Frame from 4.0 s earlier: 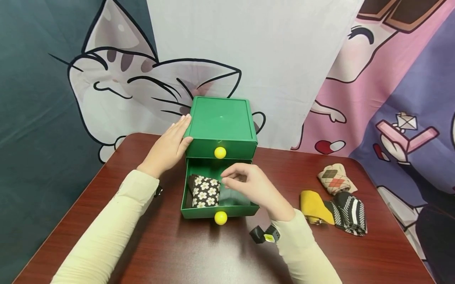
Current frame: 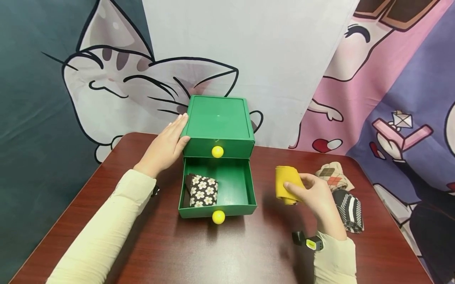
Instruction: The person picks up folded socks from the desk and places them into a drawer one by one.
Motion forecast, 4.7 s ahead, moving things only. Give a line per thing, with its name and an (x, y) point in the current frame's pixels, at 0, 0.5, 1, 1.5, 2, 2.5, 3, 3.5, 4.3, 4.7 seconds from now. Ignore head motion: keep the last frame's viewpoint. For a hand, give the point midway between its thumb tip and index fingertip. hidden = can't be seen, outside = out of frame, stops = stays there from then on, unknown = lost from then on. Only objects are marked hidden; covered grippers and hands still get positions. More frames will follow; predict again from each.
yellow folded socks: (287, 183) (276, 179) (248, 176) (233, 178) (230, 185) (227, 189) (231, 189) stops
right hand: (288, 181) (278, 176) (251, 171) (238, 173) (233, 180) (234, 178) (247, 171) (247, 188) (219, 229) (215, 229)

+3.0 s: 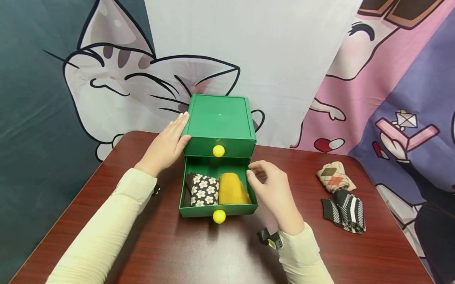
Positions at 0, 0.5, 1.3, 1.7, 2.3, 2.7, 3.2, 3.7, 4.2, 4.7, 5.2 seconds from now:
green drawer with yellow knob: (219, 192) (219, 192) (219, 192) (219, 192) (217, 187) (216, 178) (217, 169) (217, 166) stops
right hand: (248, 171) (248, 187) (219, 229) (216, 229) (213, 219) (211, 202) (212, 184) (212, 177) (212, 174) (216, 179) (215, 187)

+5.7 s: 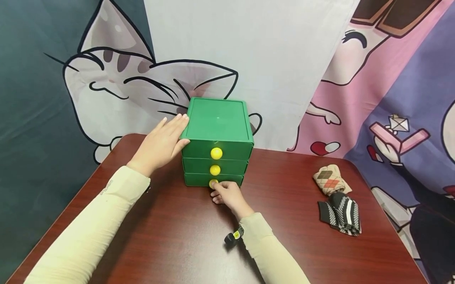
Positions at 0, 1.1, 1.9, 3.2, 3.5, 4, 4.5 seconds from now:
green drawer with yellow knob: (213, 181) (213, 194) (212, 203) stops
right hand: (210, 188) (211, 220) (210, 238) (280, 190) (313, 184) (355, 197) (356, 208)

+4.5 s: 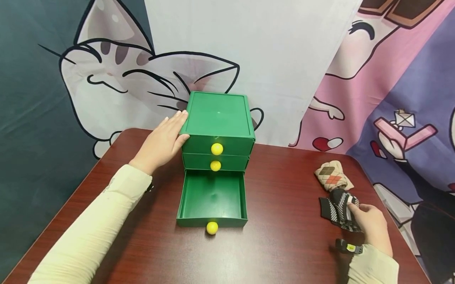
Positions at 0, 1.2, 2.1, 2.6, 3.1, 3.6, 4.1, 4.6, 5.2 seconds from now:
black and white striped socks: (341, 210) (327, 205) (305, 197) (288, 191) (271, 190) (236, 192) (212, 193) (203, 195) (200, 199)
right hand: (359, 205) (330, 200) (306, 191) (290, 185) (273, 183) (237, 184) (210, 188) (205, 191) (201, 196)

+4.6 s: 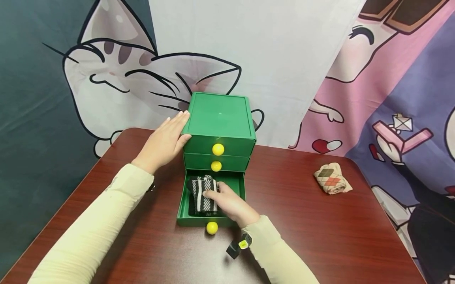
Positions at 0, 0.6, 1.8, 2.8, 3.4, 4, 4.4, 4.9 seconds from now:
right hand: (205, 191) (202, 196) (210, 191) (210, 189) (252, 174) (315, 163) (334, 165) (344, 172)

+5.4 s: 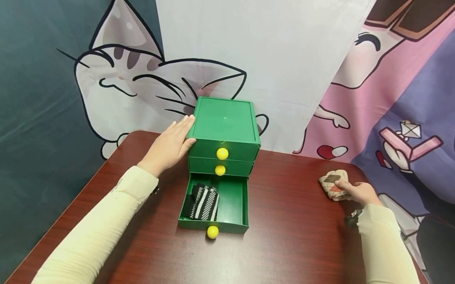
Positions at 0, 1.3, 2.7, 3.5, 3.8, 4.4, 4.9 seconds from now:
beige argyle socks: (336, 185) (330, 186) (301, 182) (268, 190) (253, 192) (239, 195) (239, 199)
right hand: (345, 188) (335, 188) (306, 178) (275, 186) (259, 189) (246, 191) (246, 194)

